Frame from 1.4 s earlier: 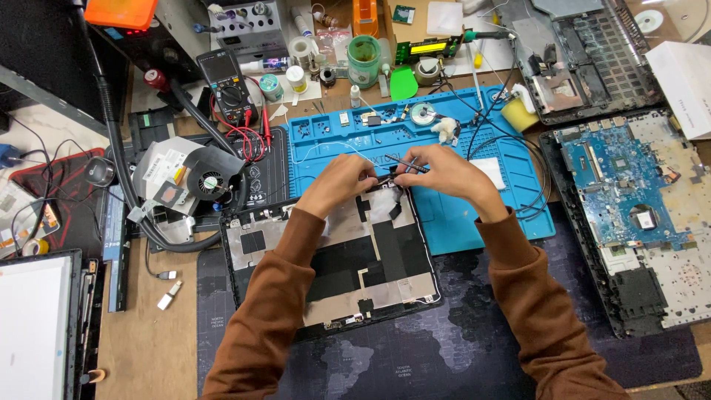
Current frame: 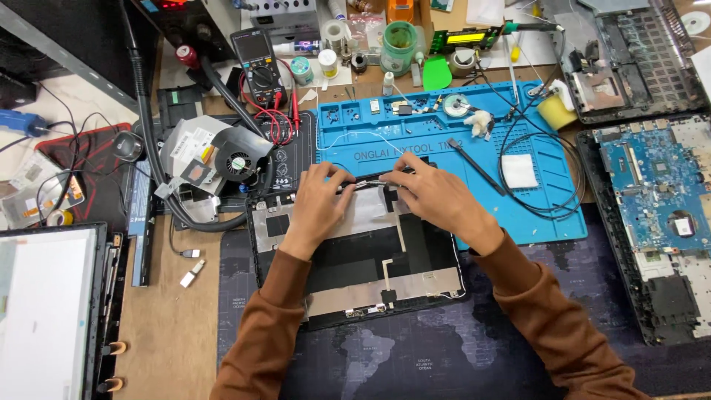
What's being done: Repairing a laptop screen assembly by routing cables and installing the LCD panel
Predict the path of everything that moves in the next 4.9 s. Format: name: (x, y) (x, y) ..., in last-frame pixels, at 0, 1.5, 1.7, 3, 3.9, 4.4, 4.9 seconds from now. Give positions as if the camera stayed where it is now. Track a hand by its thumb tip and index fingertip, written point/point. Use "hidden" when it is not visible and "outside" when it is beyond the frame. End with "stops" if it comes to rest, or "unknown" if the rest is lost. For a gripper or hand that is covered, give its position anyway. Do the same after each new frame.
black laptop lid with foil lining: (358, 250) (392, 262) stops
black tweezers: (389, 183) (418, 177) (419, 175) (407, 173) (405, 177) (399, 174) (397, 185)
left hand: (352, 186)/(352, 182) (396, 194)/(395, 193) (397, 196)/(396, 195) (398, 195)/(396, 195) (399, 195)/(397, 195) (398, 193)/(385, 178) (397, 195)/(383, 174)
right hand: (400, 188)/(390, 187) (424, 187)/(413, 173) (423, 186)/(413, 171) (422, 183)/(410, 172) (419, 183)/(419, 182) (418, 181)/(419, 184) (422, 182)/(424, 187)

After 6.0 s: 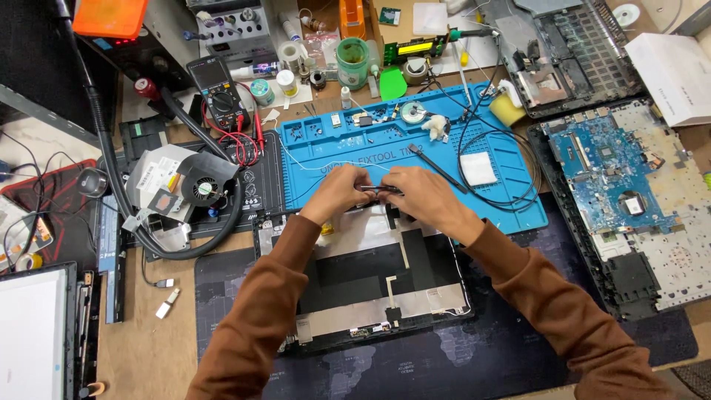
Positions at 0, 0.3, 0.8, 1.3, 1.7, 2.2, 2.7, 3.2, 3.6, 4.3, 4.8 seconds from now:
black laptop lid with foil lining: (362, 276) (363, 276) (363, 276) (361, 277) (362, 274) (362, 273) (363, 271) (362, 262) stops
black tweezers: (378, 188) (375, 188) (374, 189) (370, 192) (364, 188) (345, 188) (340, 196) (337, 194) (335, 190) (332, 196) (327, 211)
left hand: (370, 198)/(369, 191) (371, 198)/(369, 192) (371, 198)/(368, 193) (368, 201)/(366, 193) (328, 197)/(331, 196) (339, 206)/(338, 204) (343, 210)/(335, 198) (338, 204)/(332, 198) (337, 203)/(332, 199) (335, 205)/(332, 199) (289, 204)/(297, 200)
right hand: (389, 195)/(386, 192) (390, 192)/(385, 191) (388, 194)/(388, 192) (390, 192)/(385, 193) (366, 193)/(367, 191) (356, 197)/(347, 188) (356, 198)/(351, 198) (354, 194)/(352, 194) (353, 192)/(351, 192) (351, 189)/(349, 193) (343, 211)/(333, 210)

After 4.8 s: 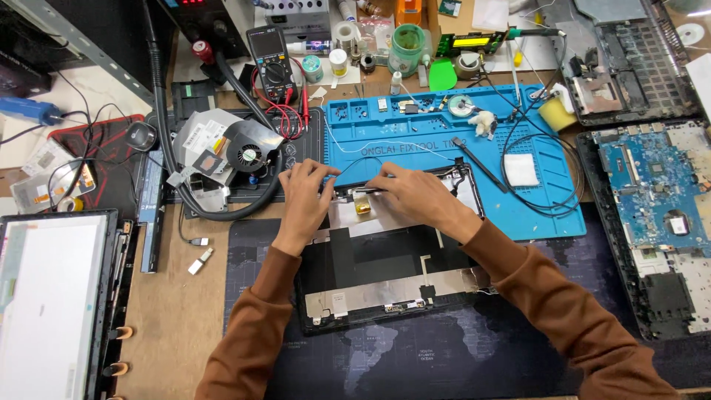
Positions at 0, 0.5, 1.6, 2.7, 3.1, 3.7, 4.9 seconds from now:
black laptop lid with foil lining: (392, 244) (389, 244) (393, 246) (388, 250) (381, 236) (395, 199) (401, 246)
black tweezers: (369, 190) (362, 186) (350, 186) (475, 173) (484, 155) (480, 161) (460, 186)
left hand: (332, 179)/(339, 176) (322, 187)/(323, 184) (295, 190)/(306, 192) (392, 180)/(389, 181) (364, 167)/(366, 177) (322, 186)/(325, 185) (333, 216)/(328, 243)
right hand: (385, 192)/(375, 190) (367, 191)/(369, 189) (344, 194)/(348, 188) (463, 176)/(474, 163) (463, 158)/(473, 144) (461, 161)/(469, 149) (452, 189)/(463, 194)

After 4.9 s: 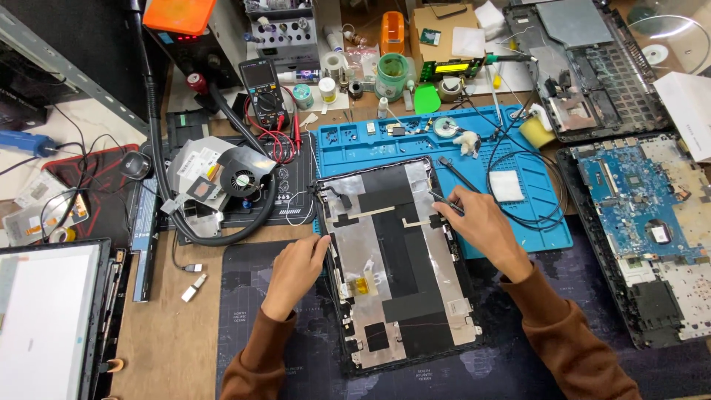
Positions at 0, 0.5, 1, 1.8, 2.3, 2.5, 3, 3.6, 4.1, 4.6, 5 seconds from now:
black tweezers: (448, 203) (459, 183) (436, 168) (377, 167) (332, 63) (313, 14) (291, 24) (288, 8) (283, 8) hidden hidden
left hand: (325, 237)/(321, 264) (321, 217)/(322, 228) (329, 222)/(336, 230) (307, 171)/(319, 181) (277, 99)/(290, 108) (261, 99)/(275, 110) (267, 95)/(282, 107) (291, 99)/(301, 114) (287, 100)/(298, 114) (286, 99)/(296, 113) (326, 102)/(335, 113)
right hand: (440, 207)/(451, 212) (458, 187)/(449, 172) (434, 181)/(417, 169) (379, 156)/(378, 158) (321, 72)/(324, 68) (298, 32)/(302, 23) (290, 29)/(288, 22) (285, 17)/(289, 18) (289, 16)/(284, 19) (295, 27)/(276, 4) (392, 117)/(391, 121)

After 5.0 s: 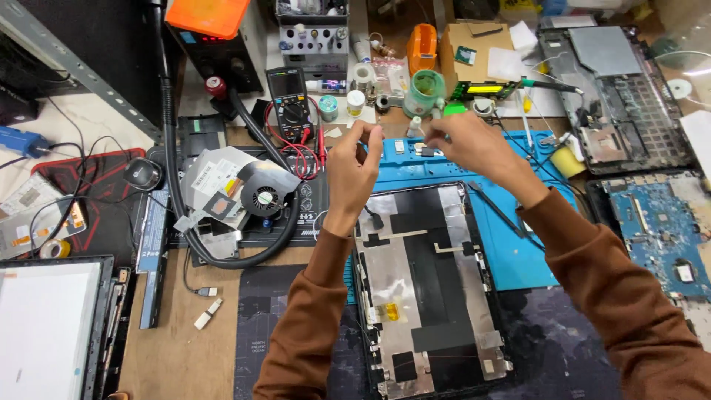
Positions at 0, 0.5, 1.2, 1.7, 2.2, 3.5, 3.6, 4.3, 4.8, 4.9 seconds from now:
black cleaning brush: (495, 209) (505, 215) (371, 76) (309, 32) (312, 34) hidden hidden hidden hidden hidden
white-backed LCD panel: (47, 333) (47, 333) (47, 333) (47, 333) (47, 333) (47, 333) (47, 333) (47, 333) (17, 377) (19, 375)
left hand: (377, 130)/(383, 141) (443, 169)/(444, 172) (349, 124)/(357, 137) (307, 115)/(320, 125) (318, 117)/(333, 128) (175, 201)/(194, 200) (125, 241)/(145, 238) (13, 340)/outside outside outside
right hand: (433, 143)/(431, 147) (482, 194)/(479, 177) (375, 65)/(384, 66) (310, 27)/(312, 37) (304, 34)/(310, 39) (208, 249)/(201, 240) (177, 293)/(167, 285) (105, 373)/(89, 362) (87, 377)/(88, 351) (86, 377)/(92, 349)

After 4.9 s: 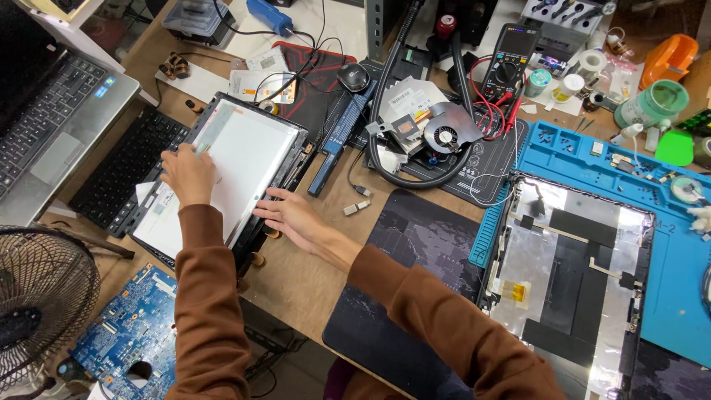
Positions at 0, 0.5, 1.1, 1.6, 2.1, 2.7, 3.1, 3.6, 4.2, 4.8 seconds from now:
white-backed LCD panel: (219, 183) (221, 182) (215, 181) (207, 183) (189, 175) (258, 185) (377, 195) (509, 229) (583, 279) (638, 206)
left hand: (204, 155)/(192, 152) (182, 147)/(176, 150) (178, 138)/(181, 155) (161, 135)/(174, 151) (152, 130)/(166, 143) (212, 128)/(220, 142) (335, 119)/(327, 141) (516, 161)/(499, 180) (598, 252)/(565, 242) (570, 171)/(496, 132)
right hand: (268, 205)/(269, 191) (262, 205)/(266, 192) (261, 207)/(273, 193) (241, 228)/(242, 195) (241, 235)/(236, 212) (320, 235)/(296, 200) (452, 219)/(427, 194) (628, 206)/(563, 204) (623, 273)/(597, 265) (669, 260)/(646, 243)

